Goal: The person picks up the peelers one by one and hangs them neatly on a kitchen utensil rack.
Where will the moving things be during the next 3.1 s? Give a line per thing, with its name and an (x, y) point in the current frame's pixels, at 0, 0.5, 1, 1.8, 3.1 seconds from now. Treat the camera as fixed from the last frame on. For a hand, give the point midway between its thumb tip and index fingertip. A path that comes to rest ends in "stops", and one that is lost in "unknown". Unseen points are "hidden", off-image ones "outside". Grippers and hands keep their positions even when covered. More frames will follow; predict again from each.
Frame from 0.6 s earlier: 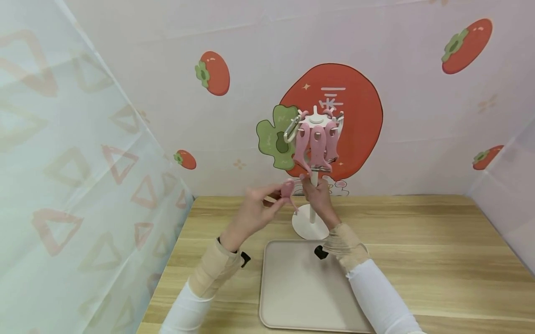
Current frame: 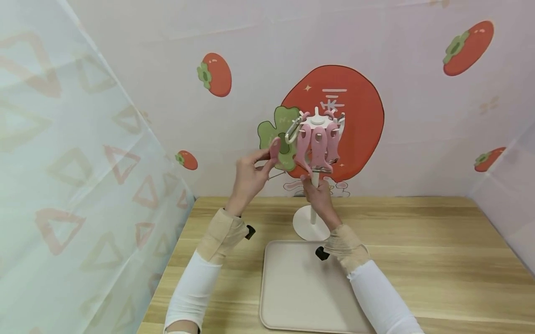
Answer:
pink peeler: (274, 156) (284, 132) (294, 116) (307, 109) hidden
left hand: (272, 154) (282, 136) (289, 124) (298, 122) (302, 132)

